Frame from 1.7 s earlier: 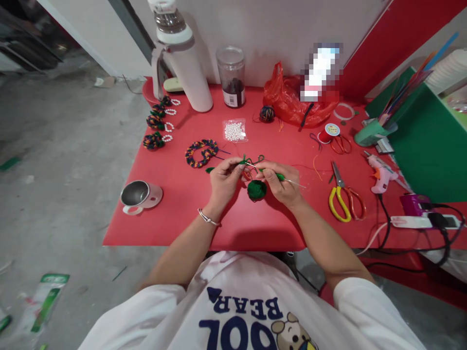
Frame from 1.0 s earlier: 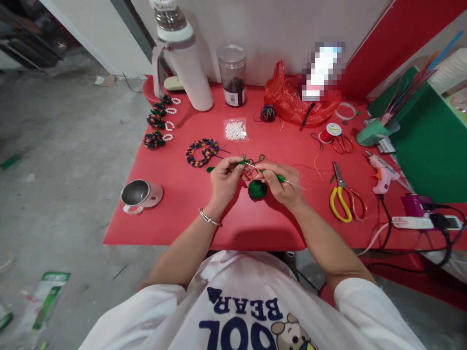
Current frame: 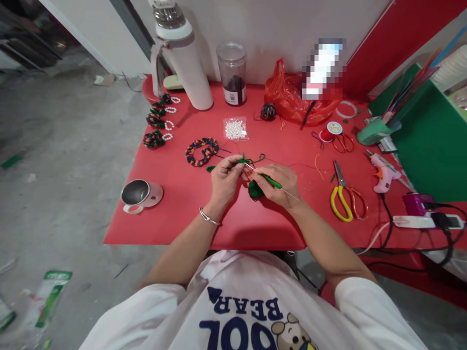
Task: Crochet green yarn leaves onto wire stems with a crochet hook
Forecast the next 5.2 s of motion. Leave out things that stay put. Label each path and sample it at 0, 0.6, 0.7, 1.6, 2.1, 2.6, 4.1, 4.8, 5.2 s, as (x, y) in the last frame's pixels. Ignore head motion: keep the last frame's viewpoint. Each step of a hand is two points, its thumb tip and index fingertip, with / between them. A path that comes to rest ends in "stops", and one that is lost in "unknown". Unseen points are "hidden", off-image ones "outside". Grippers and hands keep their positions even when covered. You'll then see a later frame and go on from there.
green-handled crochet hook: (271, 181) (267, 188) (267, 188) (266, 186) (266, 186) (268, 187) (271, 170) (285, 160) (271, 178)
right hand: (254, 177)/(252, 174) (254, 181)/(250, 177) (254, 181)/(249, 178) (254, 178)/(246, 175) (254, 178)/(246, 174) (255, 178)/(245, 173) (260, 166)/(252, 165) (281, 157)/(269, 159) (261, 177)/(251, 176)

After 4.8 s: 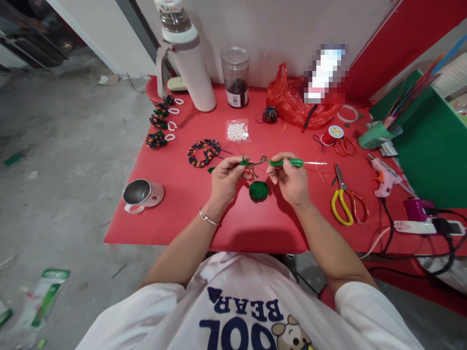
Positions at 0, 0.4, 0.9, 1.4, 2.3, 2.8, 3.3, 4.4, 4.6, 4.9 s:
green-handled crochet hook: (287, 162) (273, 181) (271, 182) (267, 185) stops
right hand: (283, 160)/(271, 162) (263, 179)/(253, 178) (261, 180)/(252, 179) (254, 178)/(249, 174) (256, 177)/(247, 172) (256, 177)/(247, 172) (257, 175)/(248, 173) (254, 177)/(246, 172) stops

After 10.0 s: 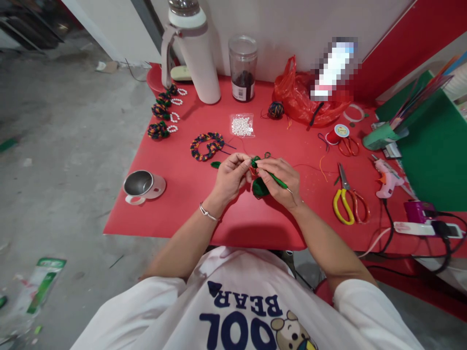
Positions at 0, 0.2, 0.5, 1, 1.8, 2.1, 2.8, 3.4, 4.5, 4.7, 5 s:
green-handled crochet hook: (277, 180) (277, 182) (276, 183) (283, 178) (294, 175) (292, 170) (283, 169) hidden (281, 175) (280, 175) (277, 178)
green crochet leaf on wire stem: (255, 162) (255, 161) (254, 163) (251, 170) (251, 166) (251, 164) (259, 171) (250, 160) stops
left hand: (255, 160)/(249, 163) (254, 160)/(248, 162) (254, 160)/(249, 162) (253, 163)/(248, 165) (255, 169)/(247, 162) (255, 166)/(246, 158) (261, 176)/(256, 162) (253, 160)/(249, 158) stops
right hand: (261, 171)/(254, 169) (261, 172)/(253, 169) (261, 173)/(253, 169) (261, 177)/(256, 174) (274, 169)/(265, 171) (281, 161)/(270, 167) (265, 162)/(265, 167) (269, 161)/(262, 152) (266, 169)/(257, 170) (265, 169)/(256, 170) (264, 171)/(254, 173)

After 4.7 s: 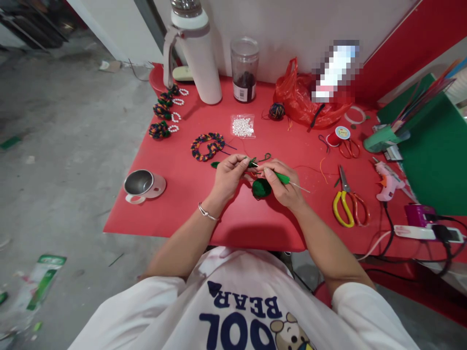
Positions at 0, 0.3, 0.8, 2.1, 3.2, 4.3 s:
green-handled crochet hook: (279, 176) (277, 179) stops

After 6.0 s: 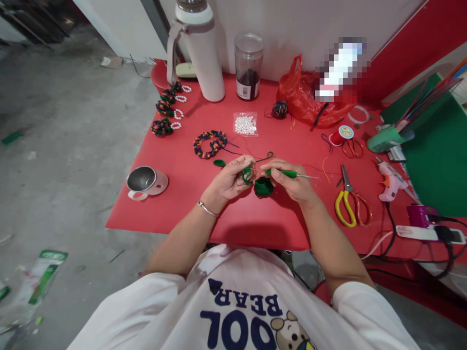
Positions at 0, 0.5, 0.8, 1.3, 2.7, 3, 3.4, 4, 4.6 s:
green-handled crochet hook: (284, 173) (289, 174) (292, 171) (302, 165) (282, 170) (281, 171) (290, 168) stops
green crochet leaf on wire stem: (247, 174) (251, 170) (256, 169) (259, 163) (263, 167) (261, 168) (261, 168) (265, 179) (259, 169)
left hand: (253, 160)/(251, 164) (253, 167)/(250, 162) (256, 166)/(254, 162) (262, 167)/(260, 160) (268, 167)/(261, 168) (264, 164)/(258, 167) (265, 166)/(258, 164) (268, 175)/(266, 174) (264, 164)/(261, 165)
right hand: (270, 172)/(261, 169) (273, 169)/(264, 169) (275, 166)/(265, 167) (301, 155)/(282, 160) (264, 172)/(266, 176) (260, 173)/(266, 178) (270, 164)/(269, 167) (266, 171)/(266, 171) (267, 167)/(268, 167)

